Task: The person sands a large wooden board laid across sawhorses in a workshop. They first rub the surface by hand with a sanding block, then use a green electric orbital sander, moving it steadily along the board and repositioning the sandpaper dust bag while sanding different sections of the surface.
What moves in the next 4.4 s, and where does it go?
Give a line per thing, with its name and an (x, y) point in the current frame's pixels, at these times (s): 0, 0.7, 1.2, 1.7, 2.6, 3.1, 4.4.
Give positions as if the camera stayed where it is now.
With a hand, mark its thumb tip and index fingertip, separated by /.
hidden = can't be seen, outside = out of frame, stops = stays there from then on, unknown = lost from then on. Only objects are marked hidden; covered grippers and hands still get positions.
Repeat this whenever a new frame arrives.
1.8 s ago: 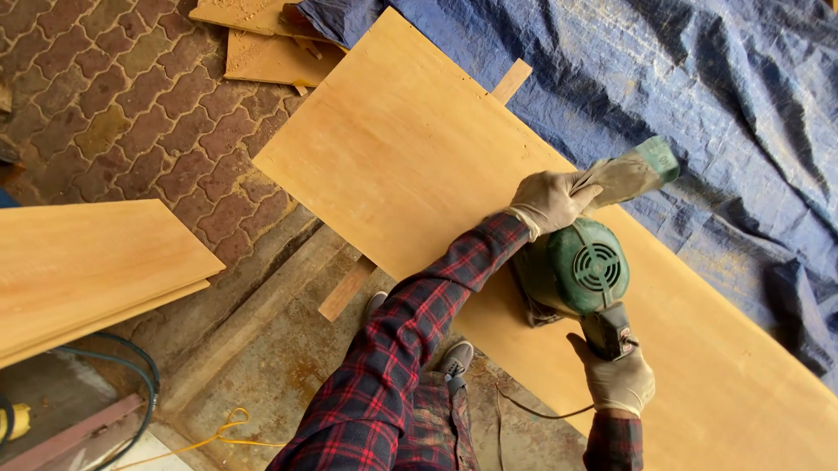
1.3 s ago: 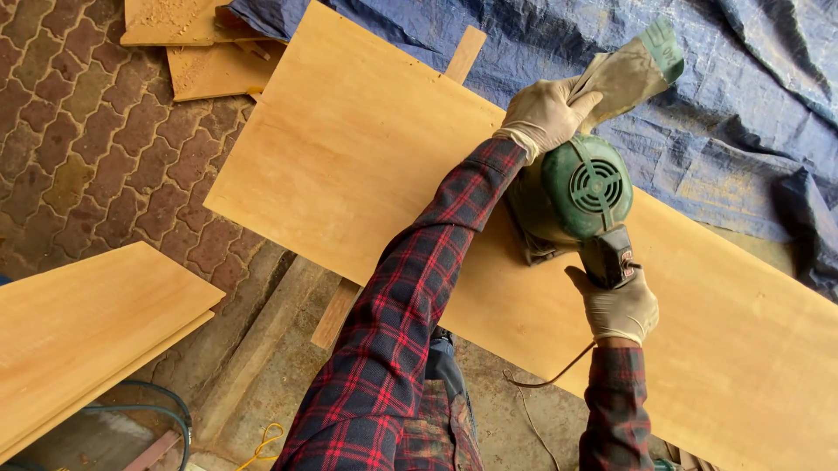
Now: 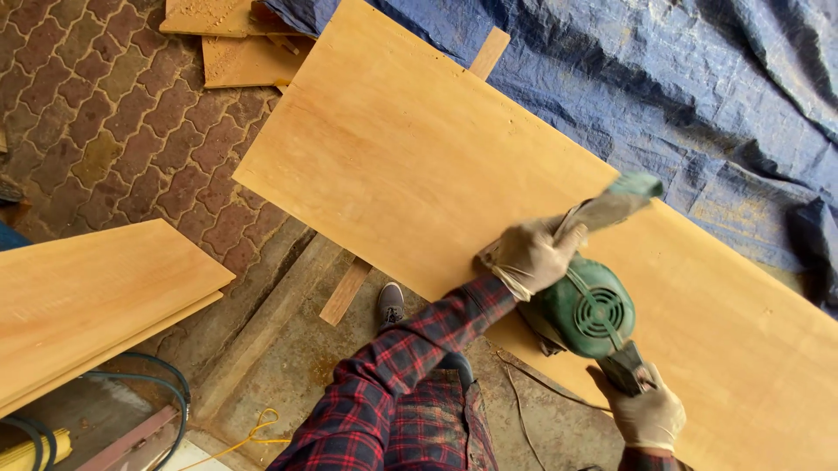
green electric orbital sander: (587, 309) (612, 325) (465, 233) (336, 192) (460, 243) (597, 325) (415, 256)
folded sandpaper sheet: (613, 205) (645, 232) (456, 120) (289, 73) (428, 140) (601, 247) (376, 154)
left hand: (582, 227)/(575, 234) (608, 252)/(601, 252) (431, 155)/(430, 156) (278, 109)/(289, 132) (416, 174)/(414, 179) (576, 272)/(574, 272) (363, 189)/(368, 197)
right hand: (591, 371)/(626, 370) (619, 376)/(648, 373) (494, 297)/(535, 285) (385, 258)/(424, 241) (504, 302)/(539, 279) (617, 372)/(653, 364) (463, 308)/(499, 291)

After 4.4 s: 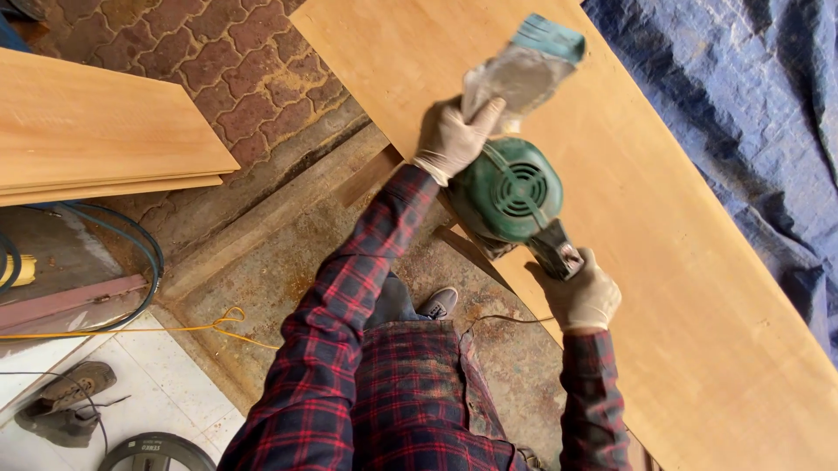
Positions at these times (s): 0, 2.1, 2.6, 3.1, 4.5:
green electric orbital sander: (508, 194) (665, 369) (590, 232) (495, 113) (535, 210)
folded sandpaper sheet: (526, 71) (719, 286) (628, 132) outside (552, 91)
left hand: (499, 102)/(492, 116) (676, 302)/(668, 301) (598, 153)/(587, 156) (493, 12)/(486, 26) (513, 115)/(509, 117)

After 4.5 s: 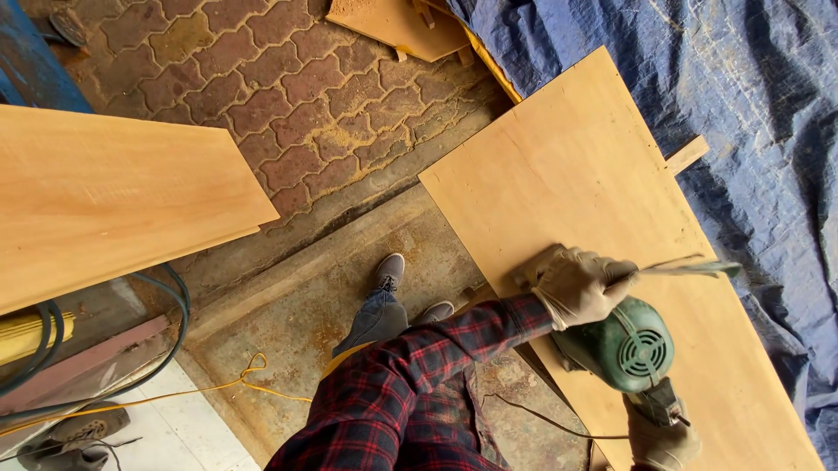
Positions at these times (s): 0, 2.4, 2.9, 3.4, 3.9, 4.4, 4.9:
green electric orbital sander: (626, 345) (646, 342) (576, 208) (556, 147) (663, 256) (685, 311) (641, 191)
folded sandpaper sheet: (683, 268) (740, 278) (655, 105) (609, 27) (762, 168) (791, 233) (744, 99)
left hand: (635, 278)/(628, 274) (706, 282)/(705, 269) (618, 121)/(596, 123) (583, 49)/(573, 51) (730, 177)/(708, 174) (750, 236)/(730, 239) (702, 104)/(677, 111)
right hand: (623, 375)/(653, 389) (612, 410)/(636, 399) (559, 283)/(595, 289) (572, 237)/(585, 244) (644, 329)/(666, 343) (654, 370)/(678, 385) (607, 260)/(640, 284)

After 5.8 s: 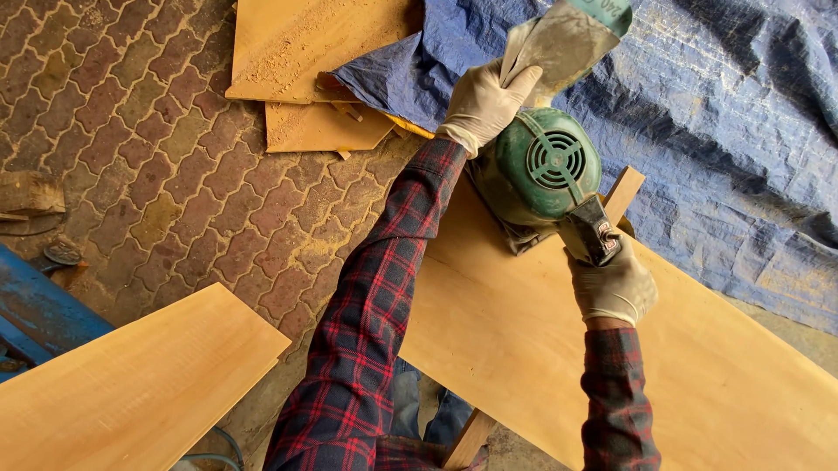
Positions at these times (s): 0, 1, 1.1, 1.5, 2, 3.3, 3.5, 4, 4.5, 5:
green electric orbital sander: (543, 167) (454, 270) (472, 258) (561, 209) (520, 233) (733, 324) (784, 386) (802, 447) (743, 370) (628, 244)
folded sandpaper sheet: (568, 41) (447, 151) (470, 138) (590, 84) (536, 104) (828, 223) outside outside (832, 285) (661, 128)
left hand: (538, 70)/(531, 81) (430, 181)/(428, 183) (453, 168)/(450, 174) (560, 112)/(549, 126) (510, 139)/(504, 148) (783, 239)/(769, 230) outside/(826, 300) outside/(836, 379) (782, 300)/(766, 295) (625, 155)/(612, 160)
right hand: (565, 247)/(603, 242) (510, 339)/(528, 344) (527, 330)/(545, 333) (592, 289)/(621, 295) (562, 309)/(589, 315) (726, 394)/(761, 414) (757, 454)/outside outside (734, 435)/(776, 445) (648, 314)/(696, 320)

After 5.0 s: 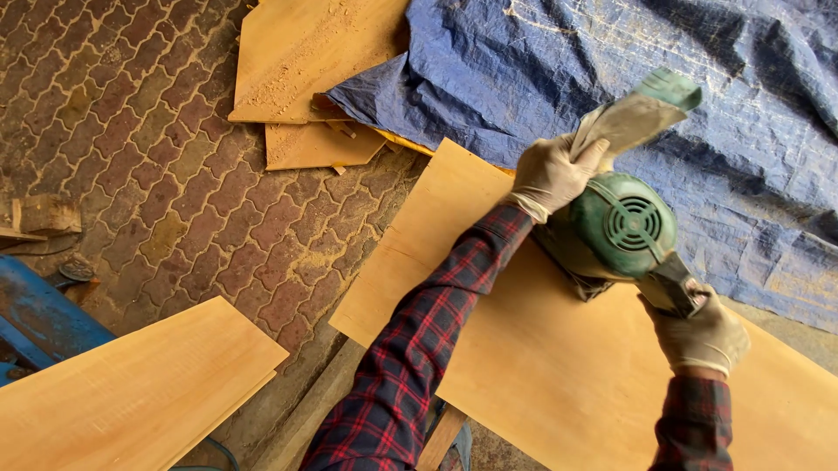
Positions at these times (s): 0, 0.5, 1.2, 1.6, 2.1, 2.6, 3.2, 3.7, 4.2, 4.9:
green electric orbital sander: (617, 229) (513, 161) (499, 186) (586, 235) (727, 319) (811, 370) (734, 337) (593, 264) (475, 215) (384, 249)
folded sandpaper sheet: (638, 115) (506, 40) (478, 73) (582, 121) (763, 224) outside (773, 264) (598, 178) (459, 109) (344, 149)
left hand: (606, 142)/(595, 148) (477, 74)/(477, 91) (465, 101)/(461, 108) (564, 153)/(554, 155) (732, 250)/(715, 246) (828, 316)/(809, 317) (736, 281)/(727, 271) (572, 200)/(562, 198) (437, 140)/(437, 153) (330, 181)/(337, 186)
right hand: (641, 297)/(687, 301) (558, 227)/(595, 220) (570, 250)/(592, 239) (652, 297)/(671, 294) (757, 373)/(790, 373) (819, 411)/outside (752, 388)/(791, 388) (627, 324)/(669, 316) (517, 286)/(556, 268) (443, 312)/(473, 289)

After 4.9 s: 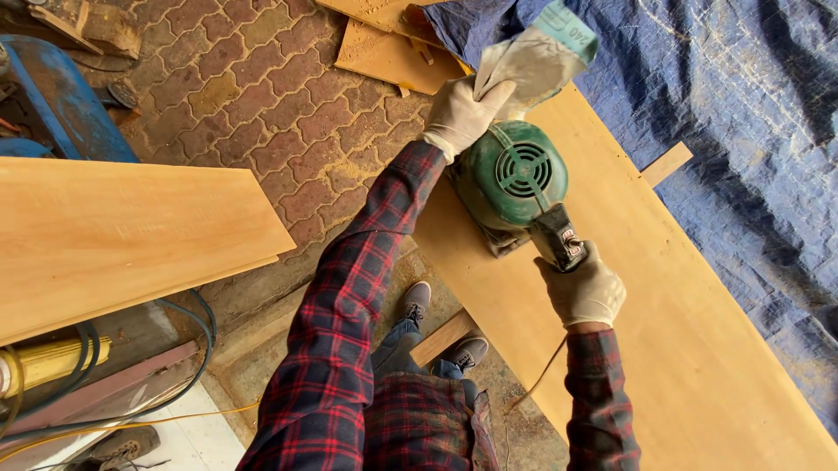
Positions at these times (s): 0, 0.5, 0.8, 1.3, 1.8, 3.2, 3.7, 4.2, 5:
green electric orbital sander: (515, 178) (549, 252) (611, 335) (582, 321) (487, 207) (655, 460) outside outside (515, 281)
folded sandpaper sheet: (540, 62) (569, 149) (636, 241) (611, 228) (500, 86) (702, 388) outside (703, 429) (538, 186)
left hand: (512, 87)/(503, 99) (542, 172)/(530, 182) (602, 259)/(599, 261) (576, 246)/(571, 248) (470, 116)/(468, 133) (663, 403)/(648, 401) outside (660, 437)/(653, 432) (507, 206)/(506, 203)
right hand: (535, 262)/(573, 252) (575, 322)/(610, 318) (623, 403)/(657, 403) (593, 380)/(630, 387) (509, 284)/(547, 282) outside unknown

